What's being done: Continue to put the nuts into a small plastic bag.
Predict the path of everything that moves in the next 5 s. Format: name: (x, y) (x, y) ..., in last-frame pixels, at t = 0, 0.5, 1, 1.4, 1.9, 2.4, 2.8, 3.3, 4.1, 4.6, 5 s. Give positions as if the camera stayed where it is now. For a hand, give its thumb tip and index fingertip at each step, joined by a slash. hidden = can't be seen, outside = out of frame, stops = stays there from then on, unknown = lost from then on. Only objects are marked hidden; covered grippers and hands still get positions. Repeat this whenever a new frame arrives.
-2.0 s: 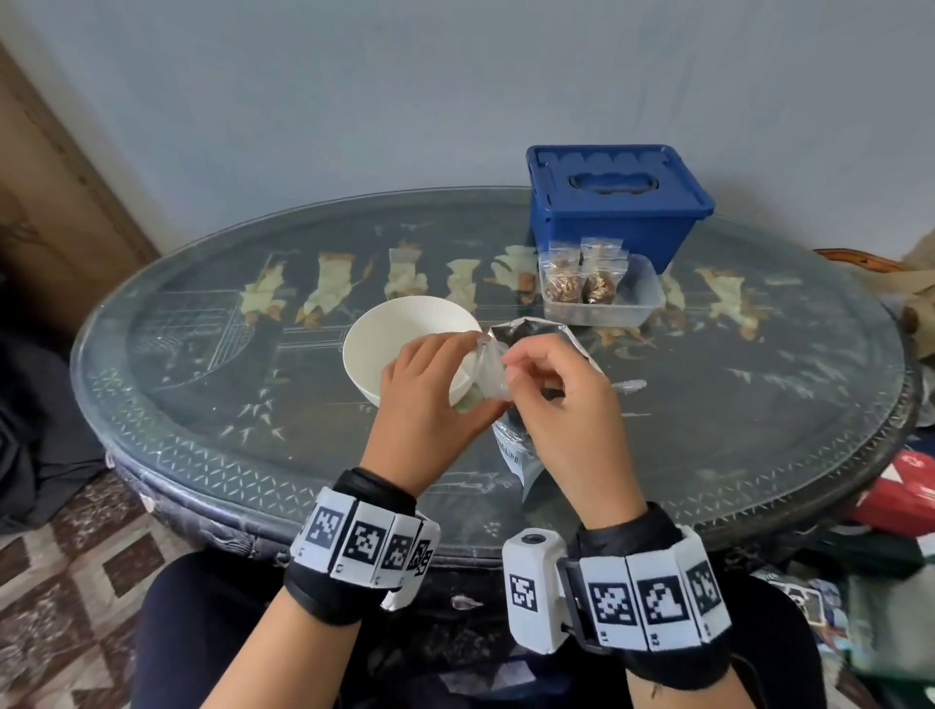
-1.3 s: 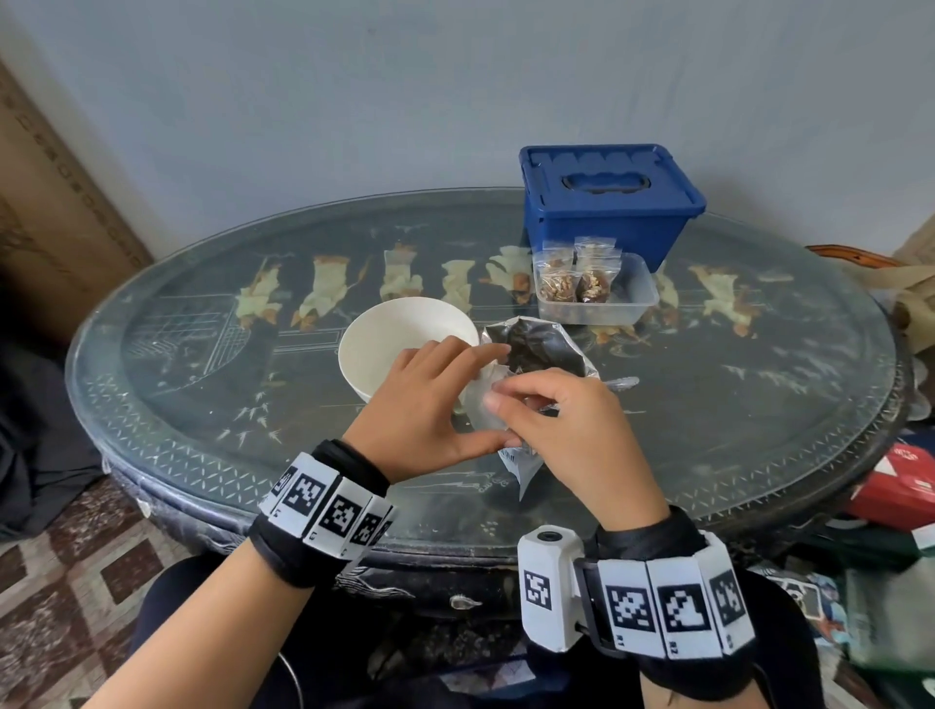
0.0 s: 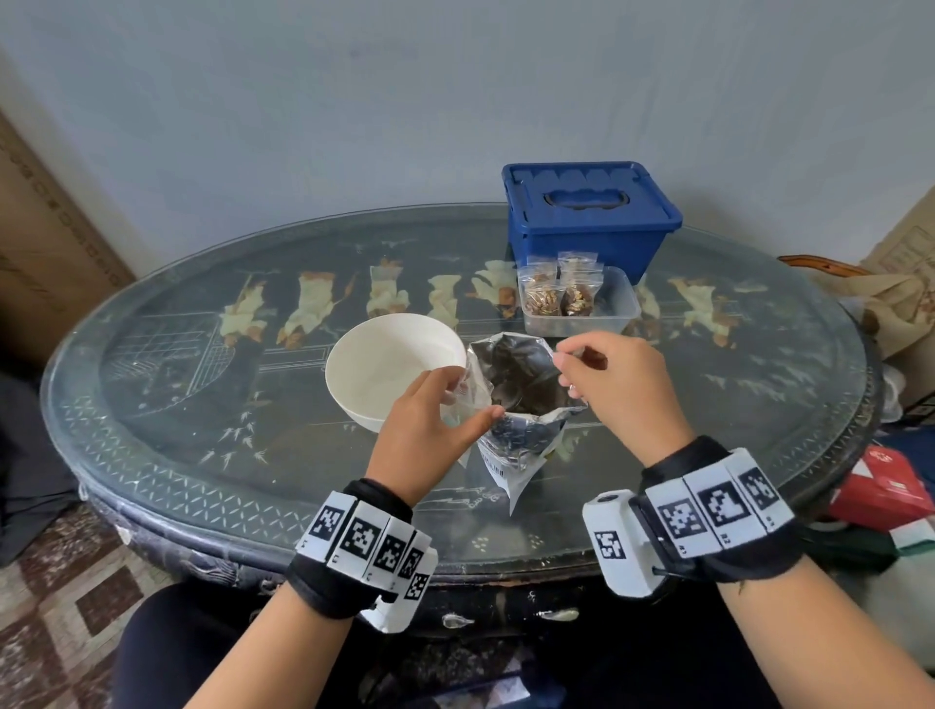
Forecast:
small clear zip bag: (466, 398) (468, 400) (466, 399) (465, 400) (460, 384) (481, 368) (496, 367) (509, 370) (469, 374) (466, 398) (466, 404)
metal spoon: (562, 371) (529, 383) (553, 377) (564, 372) (584, 353) (608, 323) (596, 328) (575, 332) (582, 290) (533, 379) (546, 381)
left hand: (497, 407)/(467, 370) (500, 406)/(468, 371) (499, 409)/(469, 372) (498, 411)/(468, 372) (492, 396)/(469, 353) (512, 379)/(489, 338) (530, 381)/(507, 336) (538, 388)/(516, 342) (493, 383)/(463, 348) (497, 401)/(465, 365) (499, 404)/(469, 371)
right hand: (561, 348)/(554, 351) (544, 382)/(532, 383) (576, 344)/(560, 363) (613, 323)/(591, 338) (667, 304)/(643, 312) (699, 272)/(676, 276) (675, 278)/(651, 286) (631, 279)/(611, 291) (651, 218)/(625, 247) (545, 363)/(530, 368) (558, 349)/(546, 370)

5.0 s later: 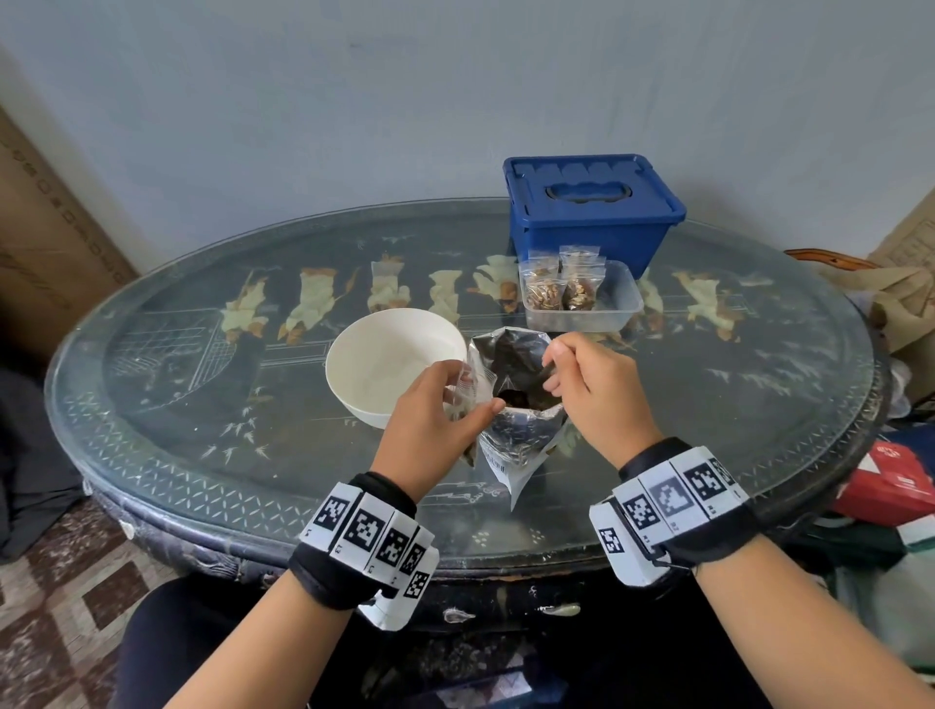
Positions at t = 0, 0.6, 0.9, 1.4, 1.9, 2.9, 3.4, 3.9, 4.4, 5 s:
small clear zip bag: (466, 398) (467, 397) (465, 397) (463, 382) (486, 363) (509, 358) (477, 374) (472, 386) stops
metal spoon: (546, 374) (562, 369) (574, 359) (599, 340) (605, 316) (569, 315) (550, 293) (567, 340) (560, 374) (553, 371)
left hand: (499, 397)/(469, 364) (498, 400)/(470, 365) (498, 401)/(468, 363) (497, 387)/(472, 345) (517, 374)/(494, 334) (534, 373)/(510, 328) (502, 380)/(474, 341) (502, 393)/(473, 358) (502, 398)/(476, 363) (504, 399)/(478, 364)
right hand: (558, 342)/(547, 364) (608, 308)/(583, 339) (649, 295)/(618, 323) (689, 281)/(653, 303) (696, 252)/(664, 277) (610, 258)/(587, 287) (597, 216)/(573, 244) (613, 291)/(590, 311) (577, 337)/(562, 359) (558, 337)/(559, 364)

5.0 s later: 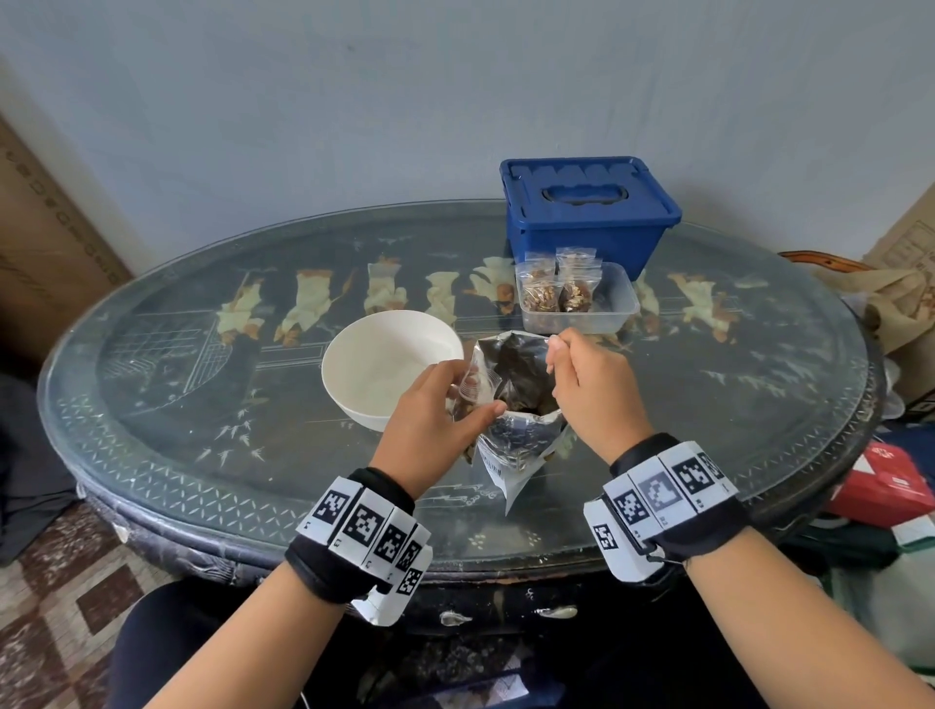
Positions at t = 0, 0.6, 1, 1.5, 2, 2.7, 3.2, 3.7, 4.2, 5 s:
small clear zip bag: (469, 395) (471, 393) (461, 383) (457, 380) (470, 363) (493, 356) (485, 355) (493, 357) (496, 356) (467, 357)
metal spoon: (549, 373) (563, 373) (550, 363) (572, 349) (600, 325) (588, 303) (583, 295) (586, 303) (569, 305) (561, 278)
left hand: (501, 402)/(475, 366) (500, 400)/(476, 366) (490, 389)/(463, 354) (482, 384)/(458, 344) (495, 372)/(474, 331) (517, 369)/(496, 328) (512, 368)/(488, 327) (515, 371)/(492, 327) (520, 371)/(497, 326) (496, 362)/(473, 324)
right hand: (554, 340)/(555, 366) (590, 318)/(573, 352) (593, 311)/(568, 336) (650, 285)/(619, 310) (696, 262)/(662, 285) (661, 239)/(630, 267) (661, 224)/(628, 256) (668, 224)/(639, 258) (618, 236)/(599, 267) (624, 195)/(601, 231)

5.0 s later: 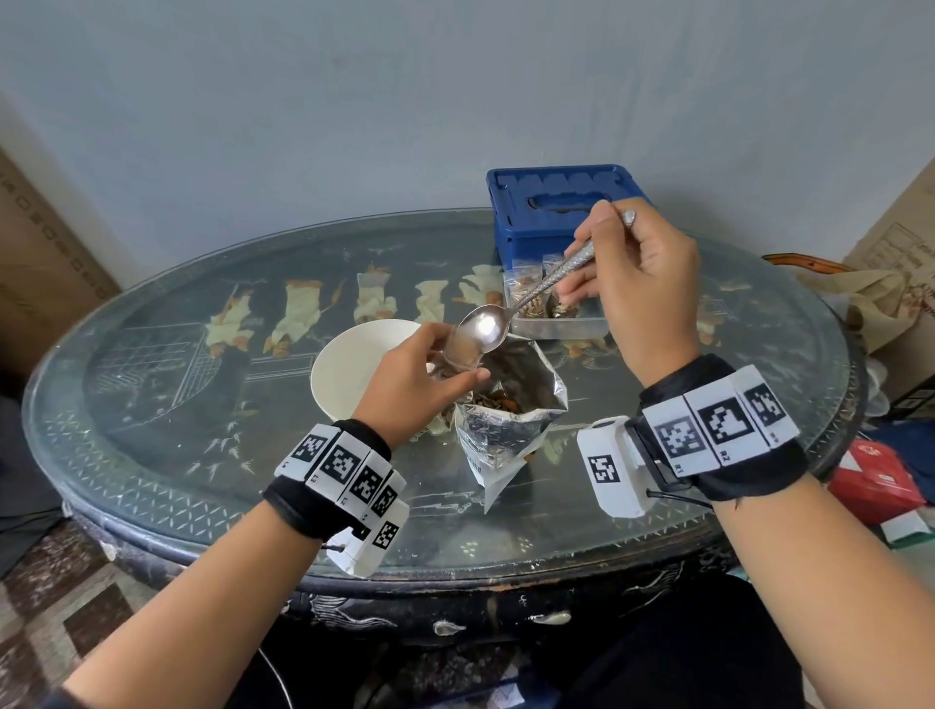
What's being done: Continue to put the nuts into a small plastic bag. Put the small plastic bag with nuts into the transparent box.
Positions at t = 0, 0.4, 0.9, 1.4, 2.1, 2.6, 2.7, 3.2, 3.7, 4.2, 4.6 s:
small clear zip bag: (454, 365) (453, 365) (442, 369) (433, 388) (445, 331) (507, 267) (516, 260) (608, 214) (603, 270) (594, 289) (597, 274)
metal spoon: (542, 287) (511, 302) (532, 275) (540, 363) (544, 372) stops
left hand: (483, 370)/(460, 333) (484, 366)/(457, 329) (470, 369)/(445, 335) (453, 377)/(433, 359) (469, 308)/(442, 291) (487, 217)/(498, 224) (501, 200)/(513, 211) (605, 168)/(603, 173) (603, 233)/(600, 227) (595, 249)/(592, 236) (546, 218)/(548, 221)
right hand: (601, 205)/(580, 240) (543, 229)/(531, 261) (600, 195)/(576, 226) (577, 308)/(561, 327) (503, 354)/(521, 324) (497, 314)/(500, 307) (515, 263)/(512, 256) (637, 180)/(634, 179) (621, 249)/(616, 249) (606, 267)/(611, 261) (604, 251)/(609, 235)

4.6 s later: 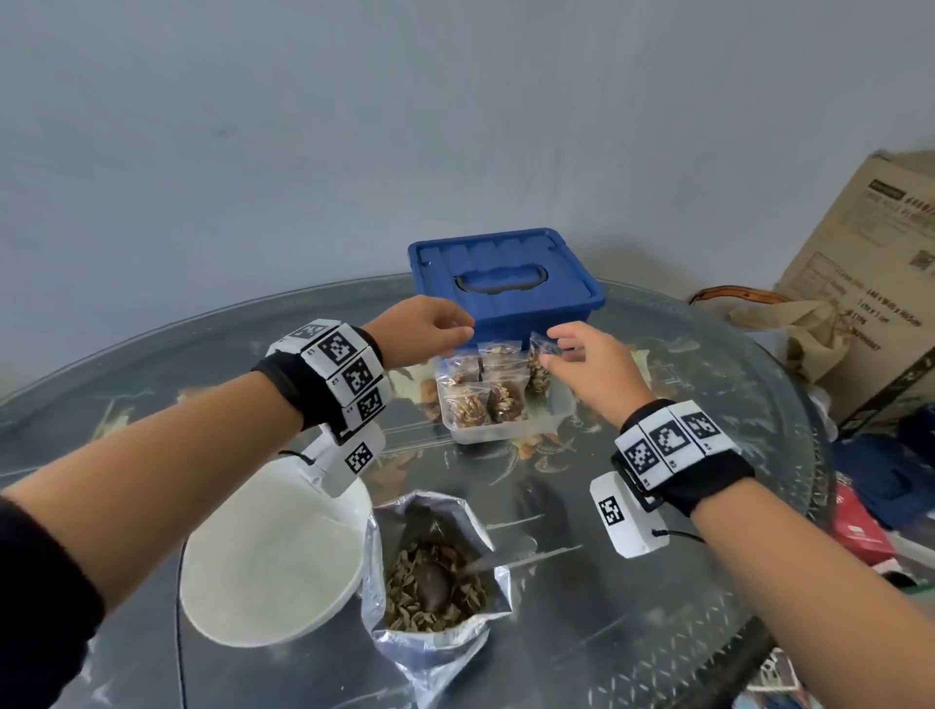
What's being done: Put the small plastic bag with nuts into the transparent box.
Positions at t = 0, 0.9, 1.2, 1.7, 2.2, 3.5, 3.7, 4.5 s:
small clear zip bag: hidden hidden hidden (312, 544) (270, 475) (371, 699) (382, 707) outside
left hand: (471, 327)/(475, 323) (308, 564)/(289, 532) (308, 579)/(288, 550) (292, 543)/(286, 546) (276, 477)/(292, 481) outside/(381, 616) outside/(386, 614) outside/(383, 632)
right hand: (543, 354)/(547, 330) (499, 527)/(503, 487) (499, 539)/(505, 488) (499, 538)/(505, 486) (548, 457)/(537, 444) (390, 661)/(390, 630) (374, 678)/(398, 650) (375, 707)/(362, 691)

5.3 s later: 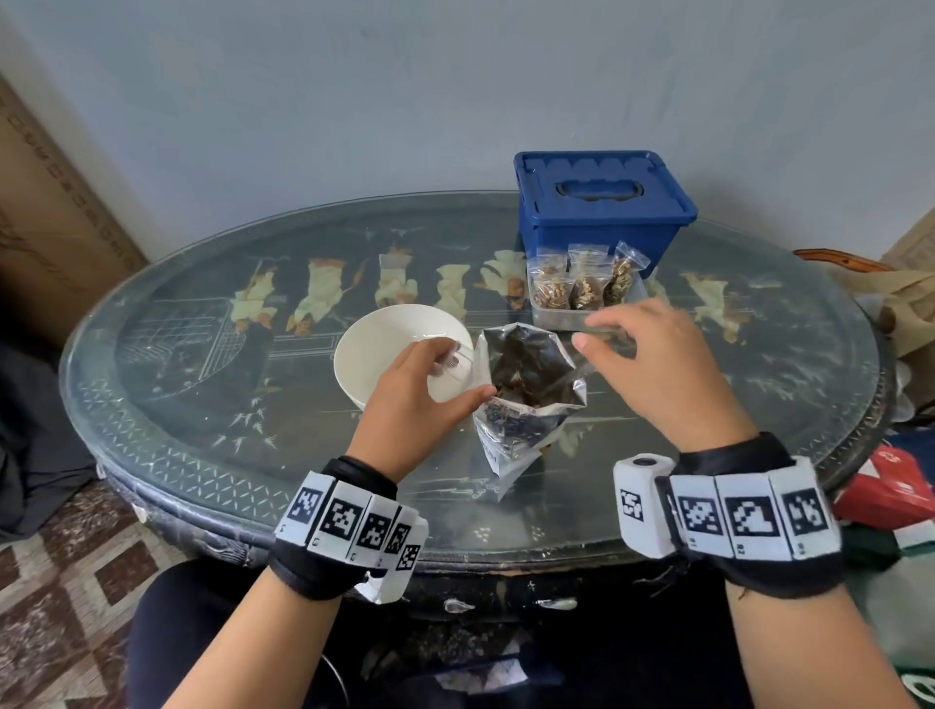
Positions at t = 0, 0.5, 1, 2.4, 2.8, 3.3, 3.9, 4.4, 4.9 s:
metal spoon: (573, 376) (568, 342) (551, 359) (581, 369) (606, 349) (610, 326) (574, 314) (582, 285) (551, 363)
small clear zip bag: (454, 377) (464, 375) (471, 378) (471, 381) (471, 369) (490, 363) (507, 360) (475, 361) (467, 377)
left hand: (488, 390)/(457, 347) (501, 388)/(469, 349) (502, 391)/(471, 355) (502, 392)/(478, 356) (498, 384)/(476, 346) (516, 379)/(494, 337) (530, 382)/(507, 336) (505, 370)/(479, 337) (495, 378)/(470, 350)
right hand: (577, 334)/(580, 319) (561, 336)/(549, 344) (558, 350)/(545, 359) (637, 329)/(613, 349) (688, 316)/(660, 330) (697, 289)/(664, 302) (619, 264)/(595, 289) (650, 227)/(623, 248) (565, 347)/(550, 353)

